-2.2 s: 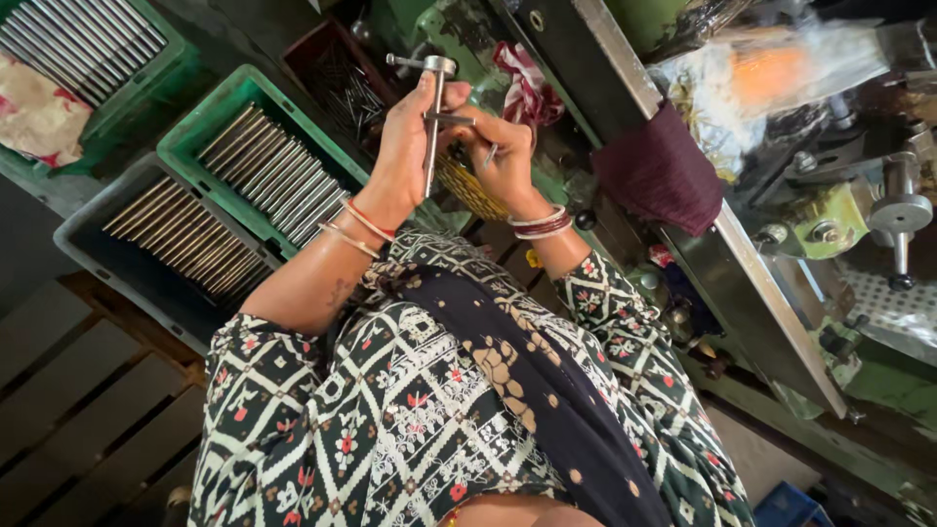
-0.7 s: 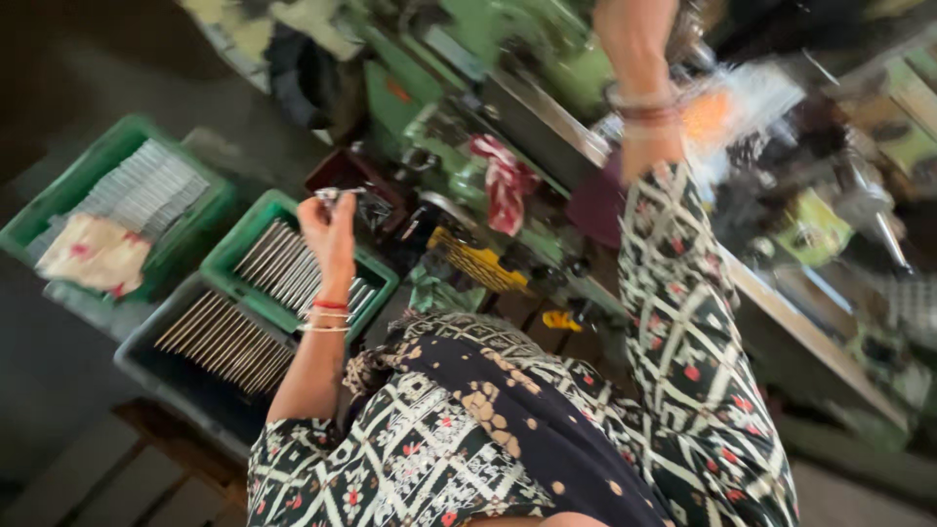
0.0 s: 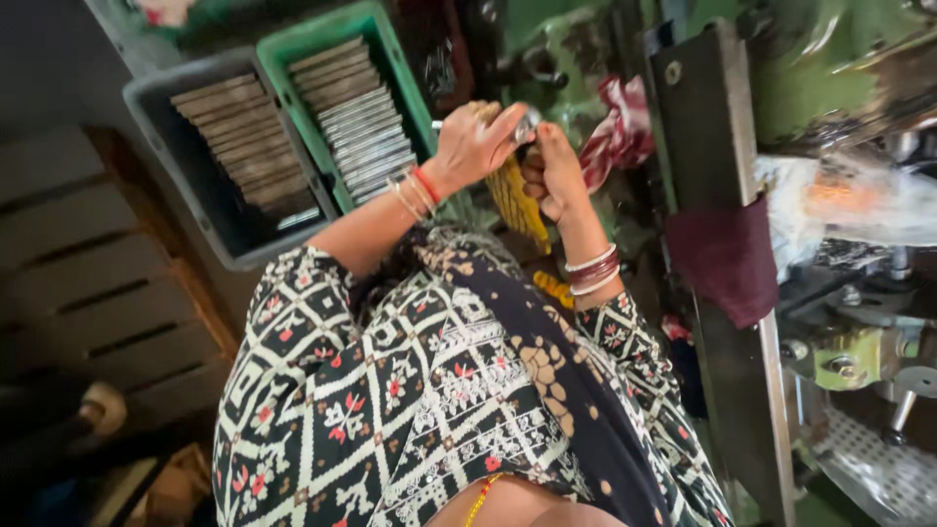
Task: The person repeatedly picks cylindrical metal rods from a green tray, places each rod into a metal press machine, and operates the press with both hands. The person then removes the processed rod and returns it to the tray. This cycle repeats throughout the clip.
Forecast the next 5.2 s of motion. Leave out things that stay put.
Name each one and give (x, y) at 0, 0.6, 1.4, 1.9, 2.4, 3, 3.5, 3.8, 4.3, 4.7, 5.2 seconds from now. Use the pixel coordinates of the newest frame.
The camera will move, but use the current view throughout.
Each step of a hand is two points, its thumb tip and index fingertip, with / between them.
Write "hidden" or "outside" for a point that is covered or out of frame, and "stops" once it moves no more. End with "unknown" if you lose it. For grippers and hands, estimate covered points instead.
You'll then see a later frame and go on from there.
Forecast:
steel rod: (480, 126) (493, 165) hidden hidden hidden hidden hidden hidden hidden hidden hidden
steel rod: hidden hidden hidden hidden (474, 149) (590, 200) (687, 244) (814, 291) (901, 243) (916, 222) (889, 196)
steel rod: hidden hidden hidden hidden hidden hidden hidden (931, 228) (931, 228) (931, 228) (872, 212)
metal ring clamp with pin: (526, 127) (539, 169) (620, 187) (611, 178) (551, 163) (614, 194) (624, 239) (709, 295) (913, 176) (888, 157) (853, 148)
machine lever with black knob: (902, 413) (902, 413) (902, 413) (902, 413) (902, 413) (902, 413) (902, 413) (902, 413) (905, 389) (867, 369) (869, 374)
left hand: (524, 142)/(521, 109) (550, 167)/(538, 137) (347, 183)/(353, 182) (311, 223)/(308, 222) (467, 138)/(479, 124) (600, 174)/(608, 161) (662, 249)/(652, 235) (743, 314)/(738, 291) outside/(928, 207) outside (913, 153)/(888, 147)
right hand: (540, 127)/(534, 139) (553, 157)/(546, 165) (626, 201)/(617, 202) (621, 194)/(612, 198) (561, 185)/(554, 189) (617, 196)/(618, 192) (634, 236)/(605, 258) (707, 290)/(672, 310) outside (863, 404)/(855, 400) (865, 409)/(857, 406)

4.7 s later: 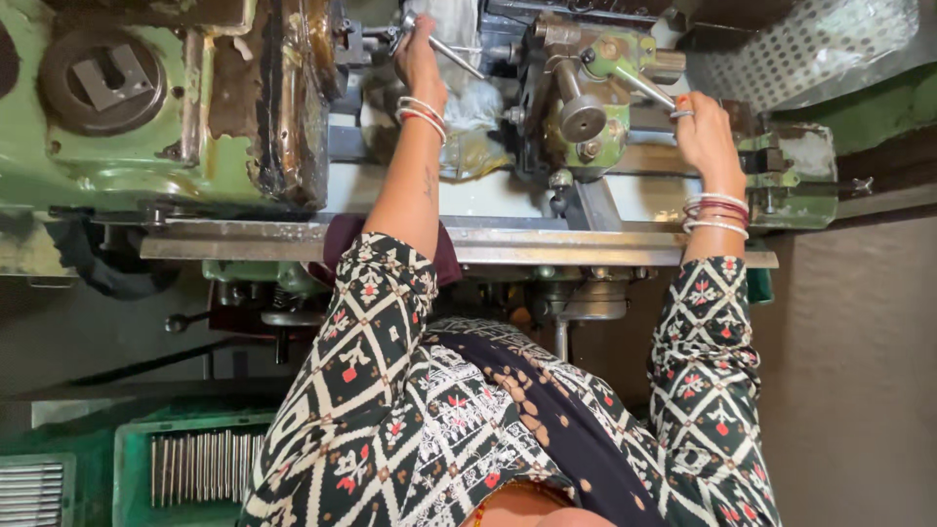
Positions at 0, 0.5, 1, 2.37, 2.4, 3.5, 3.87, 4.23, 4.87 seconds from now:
steel rod: (457, 50) (436, 77) (440, 70) (354, 73) (299, 86) (215, 423) (242, 431) (265, 413) hidden
metal ring clamp with pin: hidden hidden hidden (327, 63) (270, 79) (277, 379) (289, 381) (313, 298) (353, 251)
machine lever with black knob: (641, 85) (651, 81) (638, 95) (667, 86) stops
left hand: outside (407, 7)/(407, 14) outside/(416, 1) (347, 84)/(302, 64) (289, 100)/(247, 84) (281, 371)/(252, 366) (304, 373)/(274, 369) (292, 372)/(279, 378) unknown
right hand: (680, 102)/(678, 102) (693, 94)/(692, 97) (673, 113)/(675, 121) (660, 264)/(669, 255) (641, 270)/(648, 266) (290, 359)/(301, 366) (312, 351)/(316, 359) (322, 278)/(326, 283) (384, 237)/(386, 244)

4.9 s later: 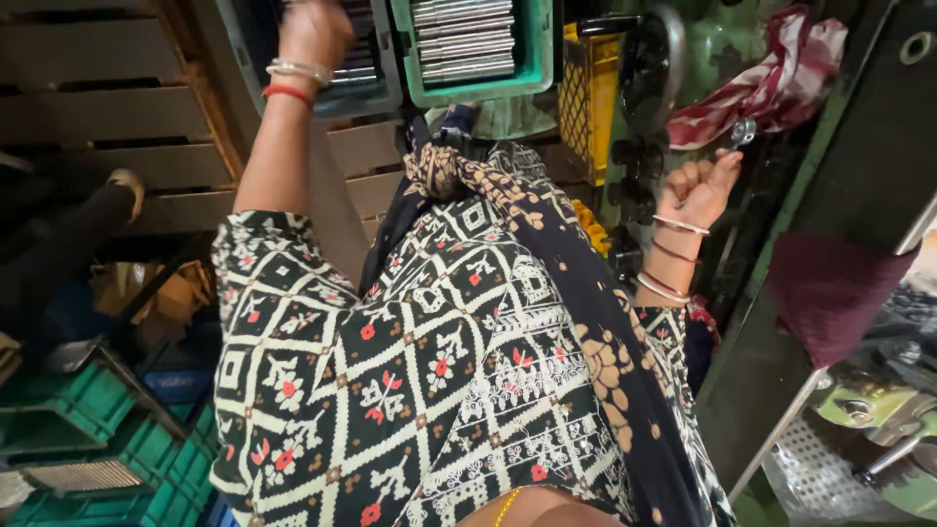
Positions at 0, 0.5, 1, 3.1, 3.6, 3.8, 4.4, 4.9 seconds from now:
steel rod: hidden hidden hidden hidden hidden hidden (340, 41) (620, 127)
metal ring clamp with pin: (742, 133) (733, 130) (725, 141) (702, 154) (714, 161) (720, 152) (695, 195) (708, 122)
right hand: (738, 157)/(722, 154) (738, 155)/(720, 155) (730, 165)/(714, 163) (708, 176)/(694, 175) (726, 183)/(708, 182) (727, 175)/(709, 176) (698, 216)/(684, 213) (707, 153)/(686, 151)

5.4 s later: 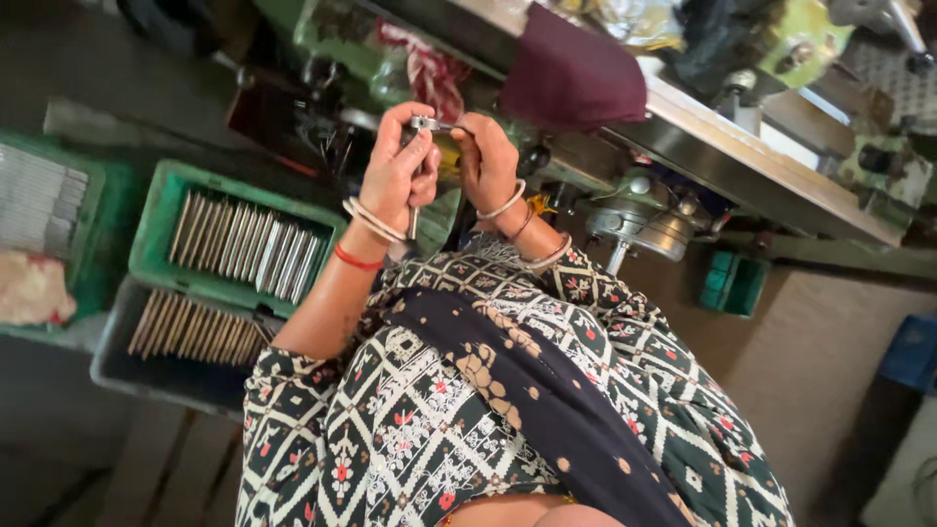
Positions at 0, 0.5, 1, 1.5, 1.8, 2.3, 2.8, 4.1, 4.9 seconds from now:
steel rod: (417, 181) (492, 127) (707, 38) outside outside outside outside outside outside
metal ring clamp with pin: (425, 124) (484, 145) (670, 127) outside outside hidden hidden outside hidden
machine lever with black knob: (903, 29) (903, 29) (903, 29) (881, 10) (864, 21) (834, 31) (870, 16) (906, 13) (906, 13)
left hand: (427, 134)/(428, 117) (513, 136)/(488, 131) (700, 136)/(671, 123) outside outside outside outside outside outside
right hand: (474, 113)/(461, 129) (505, 147)/(500, 164) (685, 114)/(664, 124) outside (902, 64)/(894, 63) (842, 77)/(836, 86) (869, 67)/(864, 69) (901, 129)/(921, 103) (676, 226)/(675, 231)

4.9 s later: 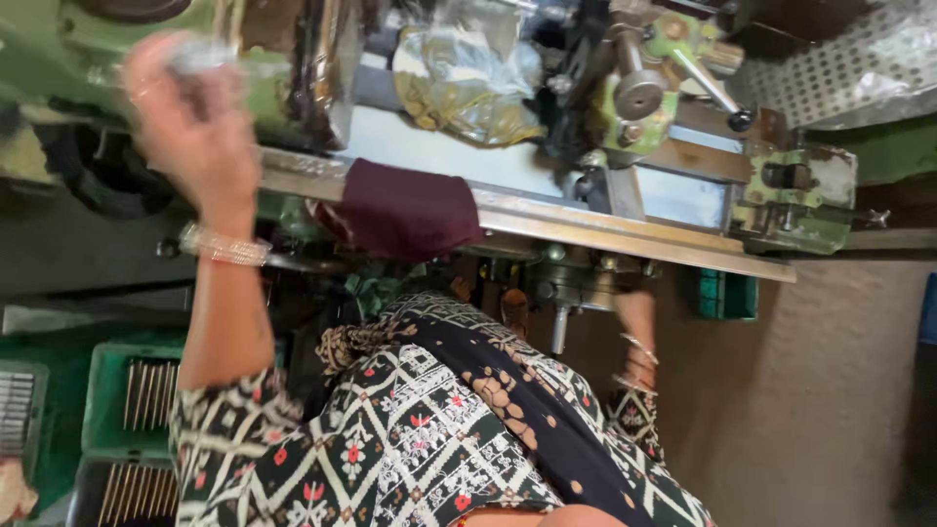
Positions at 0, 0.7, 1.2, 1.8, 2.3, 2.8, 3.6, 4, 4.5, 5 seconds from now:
steel rod: (227, 66) (270, 303) (248, 333) (257, 326) (270, 313) hidden hidden hidden hidden hidden
steel rod: hidden hidden hidden hidden hidden hidden (253, 304) (255, 303) (225, 287) (251, 274)
metal ring clamp with pin: (199, 60) (300, 266) (287, 296) (287, 297) (311, 206) (388, 180) (280, 250) (229, 266) (244, 256) (313, 271)
left hand: (224, 80)/(198, 64) (311, 265)/(281, 257) (290, 288)/(261, 281) (296, 289)/(271, 280) (282, 293)/(275, 294) unknown
right hand: (615, 274)/(619, 276) (324, 234)/(333, 244) (315, 275)/(325, 286) (297, 270)/(307, 282) (334, 203)/(334, 205) (418, 173)/(413, 180) (316, 242)/(318, 252) (275, 247)/(274, 255) (277, 241)/(286, 263) (343, 241)/(350, 274)

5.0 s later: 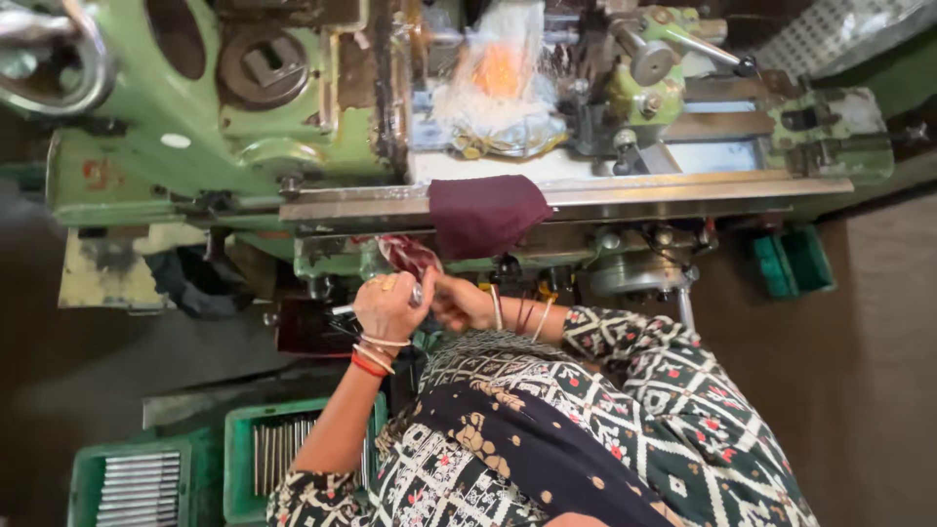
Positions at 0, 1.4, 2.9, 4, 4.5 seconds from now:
steel rod: (372, 303) (504, 34) (519, 53) (521, 54) (526, 45)
metal ring clamp with pin: (417, 294) (487, 13) (483, 35) (486, 35) (492, 30)
left hand: (430, 280)/(408, 296) outside/(492, 14) (489, 8)/(494, 21) (493, 10)/(495, 26) (501, 4)/(502, 23)
right hand: (430, 273)/(441, 300) (798, 76)/(797, 78) (742, 59)/(735, 59) (741, 52)/(735, 58) (733, 61)/(723, 72)

